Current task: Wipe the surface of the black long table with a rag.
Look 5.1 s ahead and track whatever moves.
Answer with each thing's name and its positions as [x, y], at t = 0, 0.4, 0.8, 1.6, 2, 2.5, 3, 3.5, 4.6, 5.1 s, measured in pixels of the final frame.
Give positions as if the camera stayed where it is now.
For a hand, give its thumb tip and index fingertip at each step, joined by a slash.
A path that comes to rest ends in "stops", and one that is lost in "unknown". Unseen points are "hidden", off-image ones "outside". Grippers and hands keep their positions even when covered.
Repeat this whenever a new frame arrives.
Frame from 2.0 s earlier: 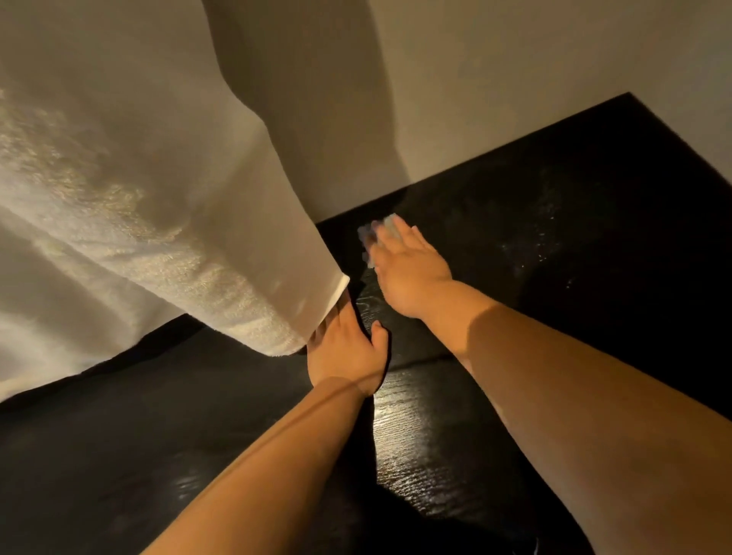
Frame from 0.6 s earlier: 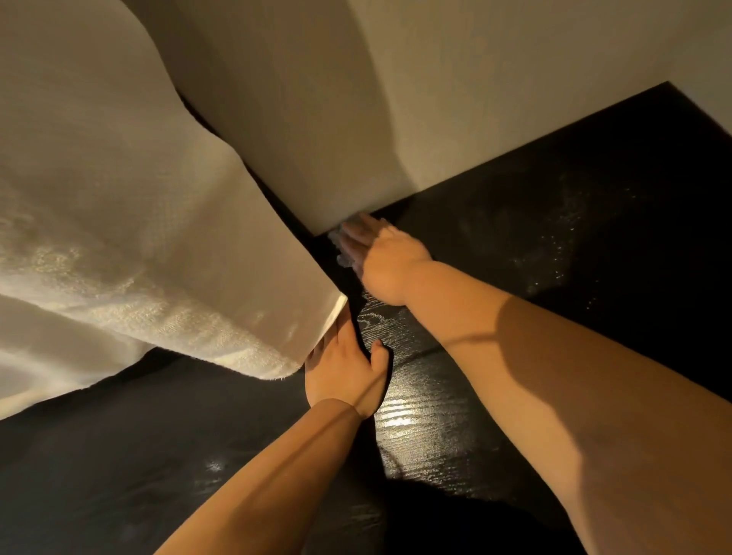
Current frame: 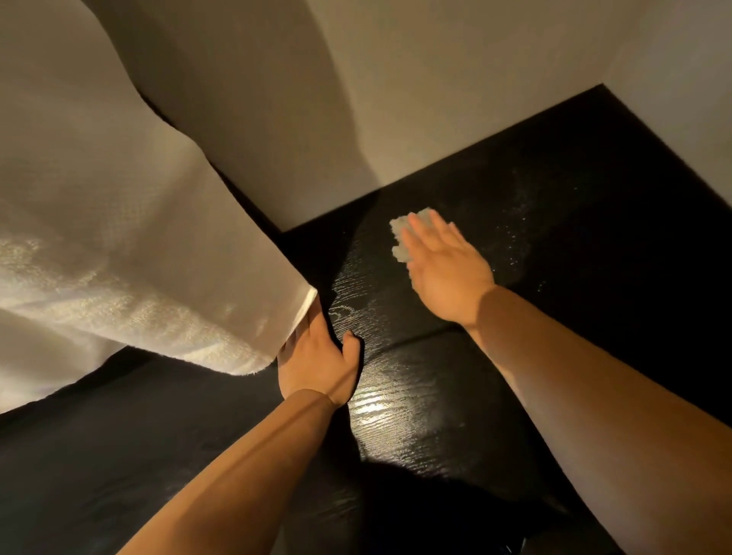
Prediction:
small grey rag: [409, 232] [398, 277] [408, 306] [539, 337] [508, 419] [521, 437] [694, 376] [681, 340] [611, 258] [590, 242]
left hand: [347, 328]/[319, 294] [348, 328]/[318, 293] [346, 328]/[327, 289] [449, 387]/[432, 337] [449, 387]/[432, 341] [485, 438]/[453, 382] [492, 439]/[463, 380] [504, 363]/[468, 317] stops
right hand: [416, 262]/[407, 225] [413, 312]/[397, 279] [415, 345]/[403, 306] [545, 377]/[534, 328] [522, 463]/[502, 406] [525, 493]/[511, 430] [675, 413]/[682, 358] [667, 377]/[676, 322] [603, 285]/[606, 239] [590, 274]/[587, 227]

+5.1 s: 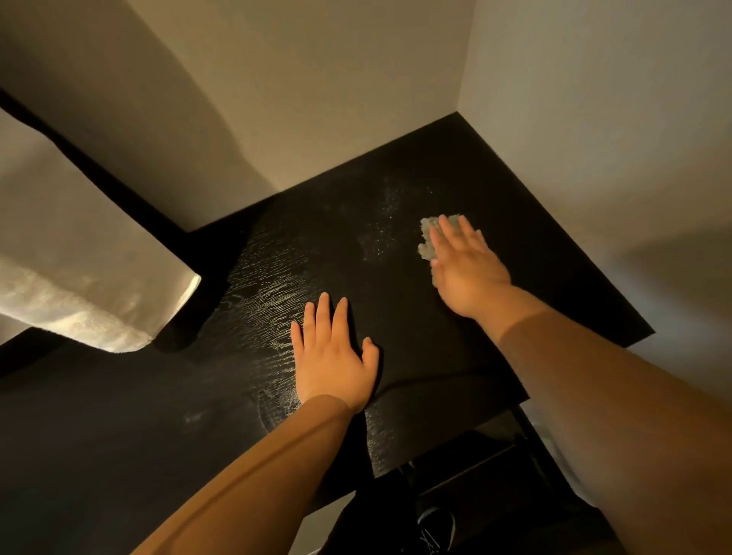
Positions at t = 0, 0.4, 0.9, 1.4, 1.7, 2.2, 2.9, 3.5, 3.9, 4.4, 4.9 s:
small grey rag: [436, 233] [376, 274] [359, 258] [350, 242] [394, 197] [421, 180] [396, 181] [320, 188] [340, 171] [344, 168] [388, 157]
left hand: [366, 337]/[339, 299] [352, 320]/[333, 295] [328, 277]/[303, 247] [328, 277]/[304, 246] [329, 277]/[305, 246] [329, 275]/[305, 245] [316, 234]/[290, 210] stops
right hand: [436, 259]/[434, 222] [391, 297]/[376, 262] [368, 280]/[359, 247] [362, 262]/[350, 232] [390, 223]/[393, 189] [416, 204]/[424, 167] [391, 203]/[397, 170] [324, 208]/[318, 177] [340, 190]/[338, 164] [329, 185]/[339, 161] [382, 175]/[384, 150]

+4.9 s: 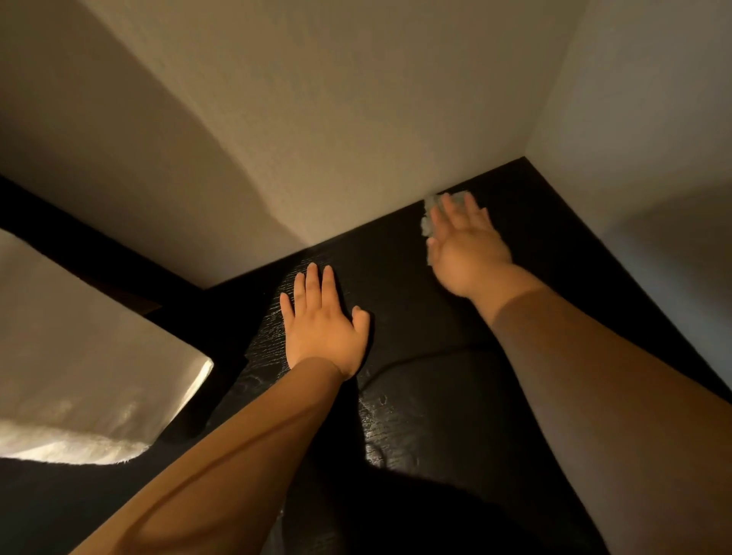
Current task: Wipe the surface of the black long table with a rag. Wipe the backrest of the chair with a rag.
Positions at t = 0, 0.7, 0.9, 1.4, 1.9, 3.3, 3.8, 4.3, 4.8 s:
small grey rag: [440, 213] [484, 199] [497, 180] [543, 224] [620, 316] [666, 384] [727, 452] outside outside
left hand: [354, 303]/[323, 266] [421, 263]/[399, 225] [423, 262]/[399, 224] [423, 262]/[400, 226] [424, 271]/[404, 238] [502, 369]/[489, 315] [542, 498]/[533, 417] [544, 502]/[536, 417] [543, 520]/[543, 451]
right hand: [433, 235]/[435, 203] [483, 213]/[487, 181] [493, 191]/[505, 167] [527, 245]/[551, 210] [594, 343]/[632, 307] [647, 409]/[678, 363] outside [721, 487]/outside outside

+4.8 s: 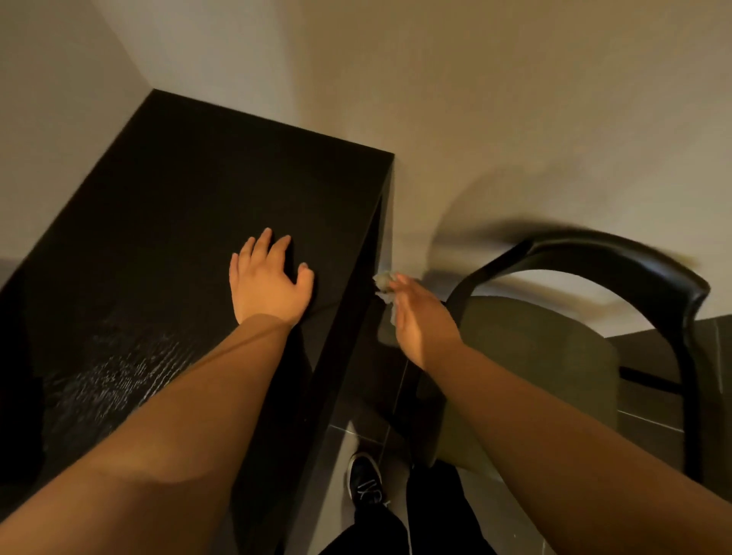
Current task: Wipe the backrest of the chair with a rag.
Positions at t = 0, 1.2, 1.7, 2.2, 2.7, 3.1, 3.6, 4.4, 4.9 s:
small grey rag: [387, 288] [418, 392] [411, 394] [423, 367] [432, 347] [439, 323] [441, 320] [462, 288] [481, 275]
left hand: [303, 263]/[284, 236] [347, 332]/[330, 283] [344, 327]/[327, 276] [342, 325]/[326, 275] [341, 325]/[328, 275] [340, 324]/[327, 274] [344, 320]/[327, 274] [384, 329]/[365, 290] [464, 345]/[443, 308]
right hand: [394, 307]/[388, 278] [399, 447]/[411, 389] [402, 456]/[401, 407] [413, 413]/[411, 372] [431, 378]/[427, 340] [436, 346]/[438, 311] [431, 347]/[441, 311] [463, 310]/[460, 276] [497, 279]/[486, 254]

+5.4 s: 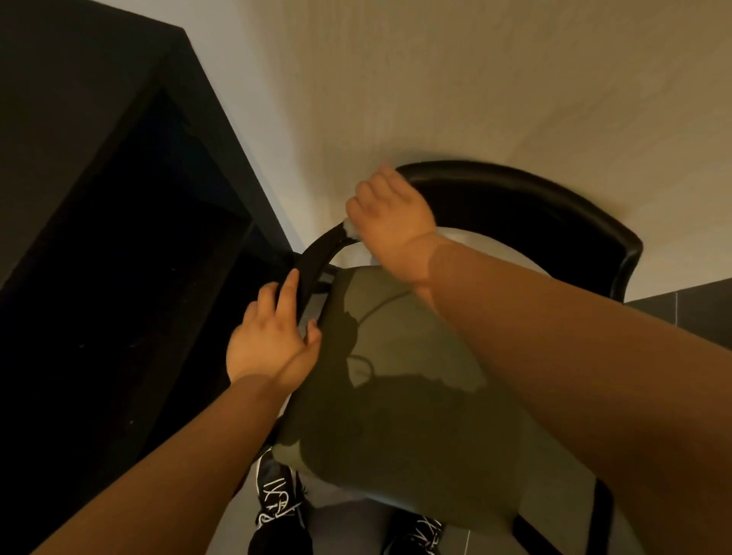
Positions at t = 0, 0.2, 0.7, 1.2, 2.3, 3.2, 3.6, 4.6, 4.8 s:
small grey rag: [353, 225] [381, 196] [422, 185] [450, 191] [515, 214] [515, 209] [566, 239] [593, 275] [587, 281]
left hand: [313, 318]/[287, 270] [312, 322]/[286, 276] [314, 319]/[287, 273] [309, 321]/[288, 273] [310, 334]/[293, 279] [315, 323]/[292, 271] [389, 309]/[394, 257] [527, 229]/[612, 189] [527, 231]/[613, 191]
right hand: [373, 230]/[382, 226] [381, 213]/[384, 197] [417, 207]/[438, 156] [465, 211]/[461, 158] [500, 242]/[538, 180] [536, 231]/[530, 173] [566, 273]/[588, 208] [582, 283]/[648, 258] [581, 288]/[628, 270]

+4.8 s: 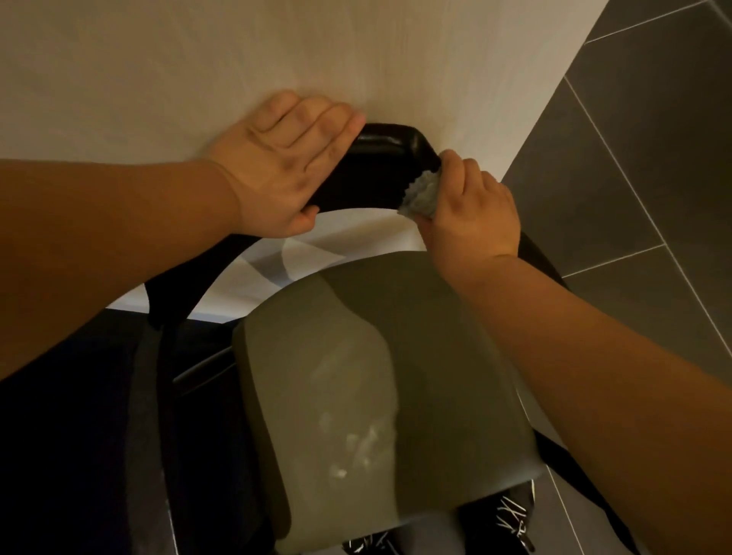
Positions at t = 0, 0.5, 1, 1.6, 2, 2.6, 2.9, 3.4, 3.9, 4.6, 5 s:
small grey rag: [422, 196] [467, 223] [499, 257] [540, 282] [522, 284] [545, 322] [531, 305] [566, 353] [603, 420] [610, 414] [636, 503]
left hand: [319, 194]/[348, 100] [326, 200]/[355, 105] [329, 197]/[355, 104] [491, 180]/[454, 160] [503, 175]/[458, 154] [497, 156]/[457, 144] [491, 156]/[455, 139] [495, 170]/[462, 150] [499, 172]/[462, 156] [495, 171]/[457, 155] [492, 167]/[453, 151]
right hand: [421, 206]/[448, 158] [481, 251]/[494, 217] [507, 289]/[537, 240] [509, 324]/[549, 259] [510, 319]/[556, 260] [527, 354]/[584, 301] [514, 328]/[573, 279] [542, 363]/[605, 355] [577, 423]/[633, 429] [603, 420]/[627, 427] [641, 495]/[654, 512]

